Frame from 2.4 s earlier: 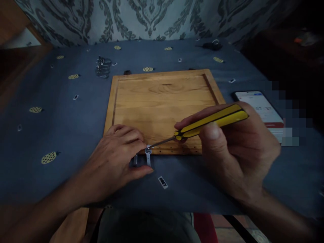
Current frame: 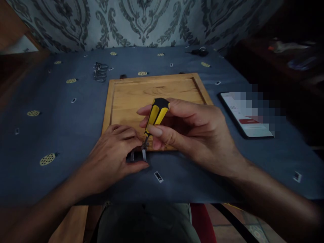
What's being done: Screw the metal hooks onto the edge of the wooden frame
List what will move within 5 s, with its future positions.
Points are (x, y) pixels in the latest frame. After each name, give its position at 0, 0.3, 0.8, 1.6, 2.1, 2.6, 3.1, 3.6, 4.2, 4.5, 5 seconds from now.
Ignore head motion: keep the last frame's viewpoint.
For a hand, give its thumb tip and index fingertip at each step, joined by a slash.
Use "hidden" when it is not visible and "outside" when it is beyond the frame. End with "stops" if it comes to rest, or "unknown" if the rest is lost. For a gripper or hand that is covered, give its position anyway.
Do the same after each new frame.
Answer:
yellow and black screwdriver: (154, 119) (155, 122) (153, 120) (155, 123) (166, 117) (165, 118) (163, 122) (163, 123) (181, 115) (175, 114) (172, 117)
right hand: (144, 129)/(141, 126) (137, 136)/(149, 131) (144, 131)/(147, 127) (142, 133)/(152, 127) (154, 123)/(158, 120) (153, 125)/(155, 118) (152, 130)/(149, 121) (148, 133)/(157, 127) (164, 118)/(175, 122) (164, 116)/(172, 118) (161, 122)/(169, 123)

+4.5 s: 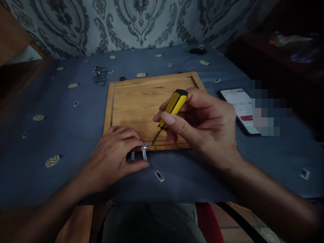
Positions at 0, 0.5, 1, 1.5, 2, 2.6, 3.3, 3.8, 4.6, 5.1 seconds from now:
yellow and black screwdriver: (169, 113) (166, 117) (160, 123) (156, 123) (181, 107) (165, 120) (159, 123) (166, 121) (166, 121) (155, 123)
right hand: (157, 116)/(167, 117) (155, 122)/(165, 123) (140, 136)/(163, 131) (142, 132)/(150, 134) (167, 109)/(170, 116) (150, 124)/(156, 123) (142, 135)/(152, 129) (145, 130)/(166, 127) (146, 132)/(166, 131) (143, 136)/(148, 130)

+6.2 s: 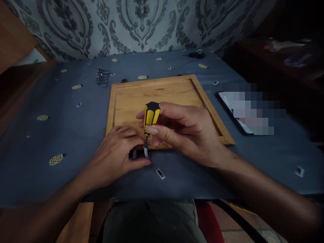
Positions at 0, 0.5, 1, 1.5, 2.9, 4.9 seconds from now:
yellow and black screwdriver: (150, 122) (166, 114) (163, 120) (158, 123) (170, 114) (183, 119)
right hand: (141, 131)/(141, 130) (153, 122)/(155, 122) (152, 129)/(152, 128) (146, 134)/(148, 132) (166, 111)/(169, 120) (193, 120)/(184, 123)

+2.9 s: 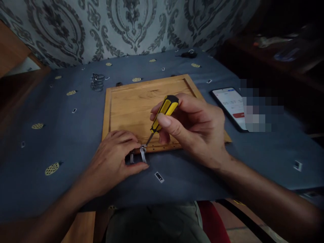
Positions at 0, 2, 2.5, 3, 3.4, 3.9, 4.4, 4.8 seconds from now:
yellow and black screwdriver: (161, 117) (175, 121) (258, 144) (259, 148) (271, 104) (186, 118) (220, 104) (188, 99)
right hand: (155, 115)/(161, 123) (184, 122)/(177, 125) (260, 146)/(237, 137) (257, 152)/(238, 140) (267, 112)/(245, 102) (178, 121)/(185, 126) (213, 103)/(217, 114) (192, 82)/(186, 93)

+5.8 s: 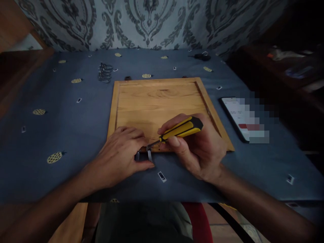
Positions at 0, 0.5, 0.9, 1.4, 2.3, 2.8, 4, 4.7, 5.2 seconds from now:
yellow and black screwdriver: (175, 132) (169, 133) (166, 134) (164, 131) (178, 132) (170, 139) (211, 116) (172, 117) (185, 118)
right hand: (166, 139)/(167, 135) (153, 141)/(169, 140) (156, 142)/(156, 143) (148, 143)/(161, 140) (164, 136)/(172, 143) (150, 148)/(168, 147) (172, 129)/(179, 134) (161, 122)/(156, 121) (172, 116)/(171, 121)

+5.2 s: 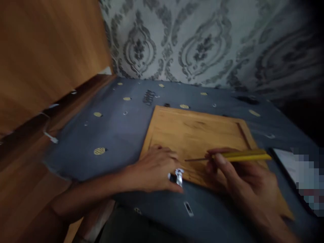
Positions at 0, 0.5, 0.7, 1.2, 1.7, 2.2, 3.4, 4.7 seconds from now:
yellow and black screwdriver: (229, 157) (233, 165) (226, 165) (229, 169) (228, 168) (214, 170) (212, 169) (210, 167)
left hand: (183, 194)/(174, 177) (177, 190)/(174, 174) (177, 191)/(174, 174) stops
right hand: (216, 151)/(210, 154) (218, 161)/(208, 163) (208, 163)/(202, 164) (207, 166)/(205, 171) (203, 166)/(203, 178) (192, 171)/(191, 172) (197, 170)/(206, 175) (194, 172)/(200, 169)

